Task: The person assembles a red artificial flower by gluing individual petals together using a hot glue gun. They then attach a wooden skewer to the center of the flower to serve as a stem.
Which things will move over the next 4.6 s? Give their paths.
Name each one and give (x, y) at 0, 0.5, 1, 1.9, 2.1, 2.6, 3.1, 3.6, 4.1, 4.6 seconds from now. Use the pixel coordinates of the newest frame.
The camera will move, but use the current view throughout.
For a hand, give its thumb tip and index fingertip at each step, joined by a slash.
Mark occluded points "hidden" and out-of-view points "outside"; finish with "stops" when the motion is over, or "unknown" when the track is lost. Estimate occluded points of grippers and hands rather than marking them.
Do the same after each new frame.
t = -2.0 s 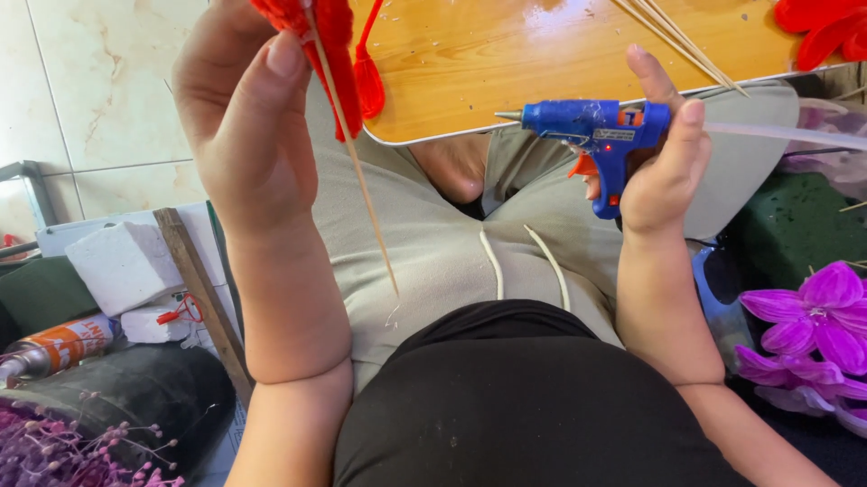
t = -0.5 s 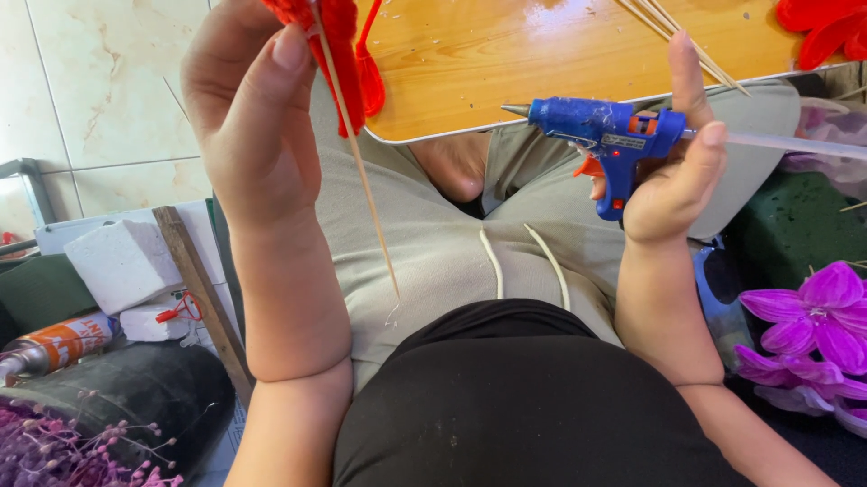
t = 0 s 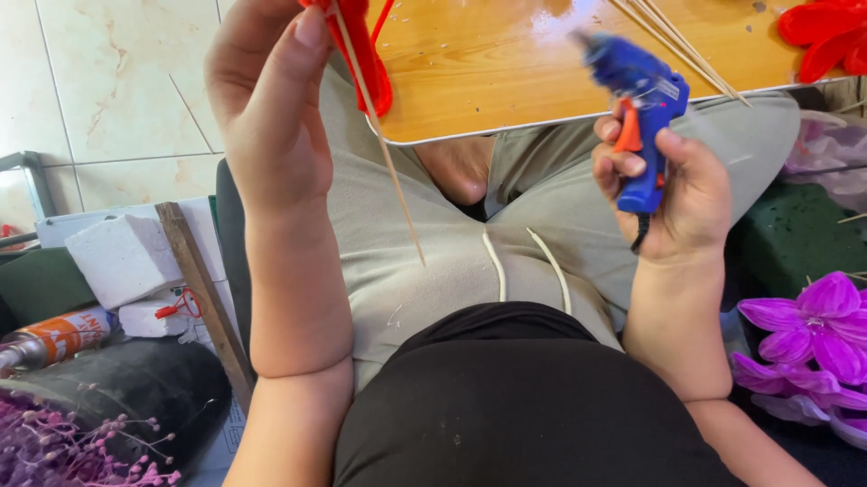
red flower on wooden skewer: (339, 11) (464, 13) (495, 32) (490, 36) (493, 39) (472, 31) (424, 23) (426, 21) (418, 22) (415, 23)
blue hot glue gun: (645, 101) (711, 124) (694, 128) (685, 160) (687, 157) (660, 131) (688, 152) (677, 150) (655, 144) (651, 158)
left hand: (314, 22)/outside (459, 62)/(464, 48) (479, 107)/(485, 75) (476, 102)/(467, 114) (484, 101)/(470, 107) (466, 78)/(455, 60) (429, 55)/(423, 41) (428, 51)/(422, 48) (426, 50)/(417, 41) (424, 52)/(413, 43)
right hand: (661, 143)/(616, 120) (696, 177)/(690, 121) (674, 187)/(679, 142) (659, 206)/(672, 152) (656, 208)/(666, 173) (703, 191)/(688, 120) (808, 143)/(715, 40) (814, 137)/(784, 26) (798, 133)/(723, 25) (786, 130)/(737, 32)

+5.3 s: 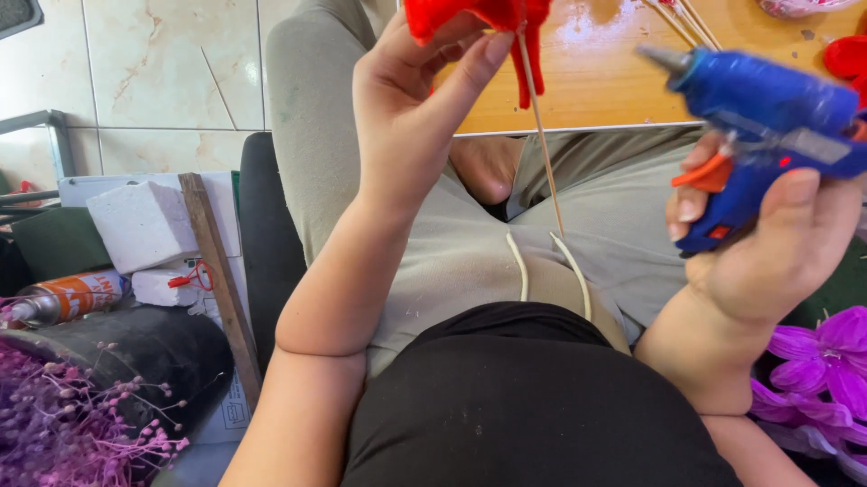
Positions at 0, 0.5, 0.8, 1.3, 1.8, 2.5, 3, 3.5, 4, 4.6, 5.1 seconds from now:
red flower on wooden skewer: (499, 14) (558, 30) (564, 30) (563, 34) (560, 37) (287, 20) (207, 44) (243, 81) (368, 114) (426, 134) (452, 143)
blue hot glue gun: (765, 129) (743, 137) (751, 137) (766, 123) (723, 149) (586, 93) (538, 84) stops
single red petal: (427, 81) (427, 81) (427, 81) (427, 81) (427, 81) (427, 81) (427, 81) (384, 82) (424, 231) (422, 219) (419, 226)
left hand: (503, 47)/(499, 17) (544, 75)/(544, 76) (550, 75)/(544, 92) (551, 81)/(539, 100) (547, 83)/(530, 123) (329, 14)/(298, 38) (251, 76)/(210, 54) (281, 132)/(234, 102) (394, 158)/(340, 127) (433, 169)/(385, 128) (447, 171)/(401, 125)
right hand: (795, 171)/(787, 127) (777, 188)/(838, 136) (783, 189)/(816, 147) (808, 186)/(822, 142) (752, 197)/(809, 149) (610, 106)/(587, 95) (590, 127)/(590, 106) (438, 93)/(433, 82) (592, 214)/(608, 195) (566, 208)/(581, 190) (565, 204)/(588, 216)

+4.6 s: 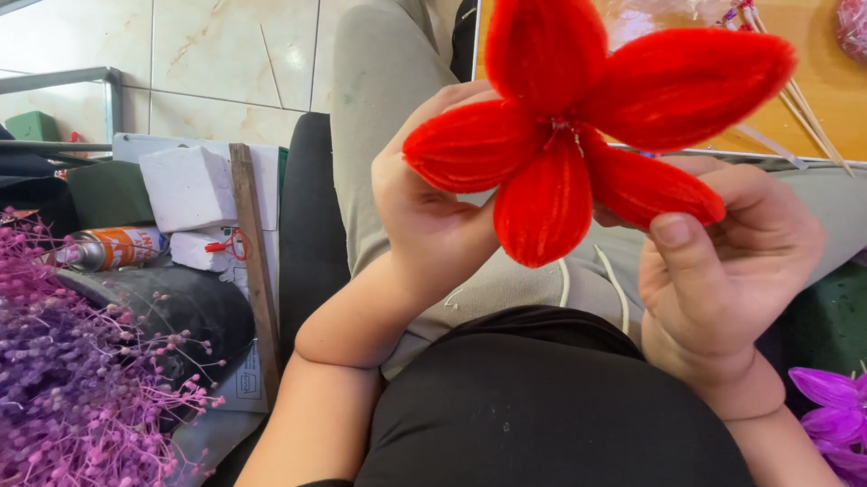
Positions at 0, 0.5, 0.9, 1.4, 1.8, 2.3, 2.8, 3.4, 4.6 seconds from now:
red flower on wooden skewer: (555, 124) (581, 135) (588, 139) (595, 140) (596, 144) (596, 142) (597, 140) (590, 135) (602, 164)
single red petal: (650, 189) (656, 195) (656, 191) (652, 182) (656, 174) (651, 177) (642, 175) (658, 178) (649, 209)
left hand: (551, 160)/(518, 114) (563, 163)/(537, 112) (560, 163)/(546, 116) (544, 156)/(554, 122) (552, 150)/(561, 117) (553, 159)/(558, 124) (556, 171)/(545, 135) (554, 163)/(536, 143) (562, 191)/(556, 154)
right hand: (671, 214)/(683, 199) (675, 210)/(689, 225) (682, 202)/(688, 209) (696, 193)/(696, 195) (722, 183)/(709, 169) (701, 181)/(693, 167) (691, 182)/(685, 170) (740, 199)/(748, 137) (691, 207)/(737, 186)

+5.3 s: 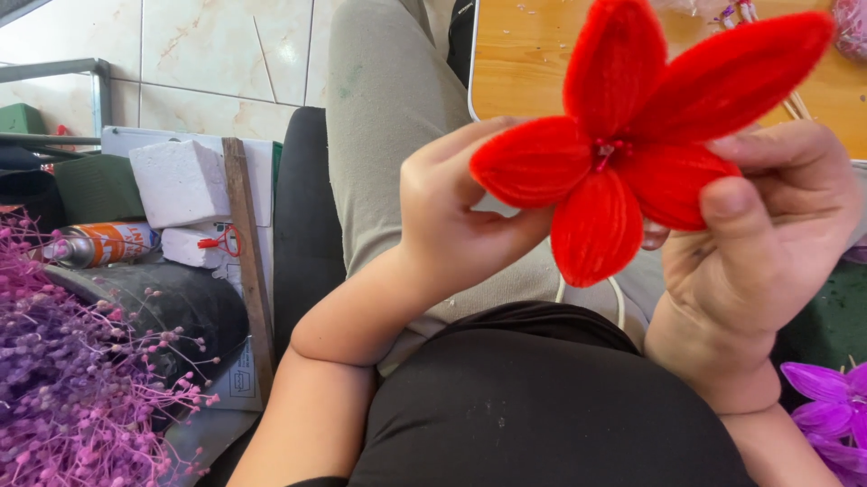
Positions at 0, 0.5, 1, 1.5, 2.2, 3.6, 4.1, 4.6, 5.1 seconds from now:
red flower on wooden skewer: (607, 149) (596, 77) (592, 109) (685, 183) (675, 222) (681, 230) (672, 217) (637, 199) (611, 161)
single red petal: (680, 184) (699, 89) (697, 159) (779, 244) (755, 300) (778, 312) (787, 272) (648, 280) (631, 222)
left hand: (561, 175)/(556, 139) (566, 143)/(554, 120) (572, 163)/(536, 114) (524, 165)/(582, 108) (610, 245)/(647, 232) (627, 270)/(649, 248) (602, 274)/(643, 232) (628, 176)/(614, 168) (613, 109)/(633, 64)
right hand: (737, 193)/(727, 157) (579, 189)/(623, 124) (694, 217)/(745, 142) (707, 205)/(739, 195) (716, 229)/(736, 254) (735, 224)/(792, 262) (736, 271)/(767, 244) (672, 183)/(696, 141) (628, 194)/(681, 169)

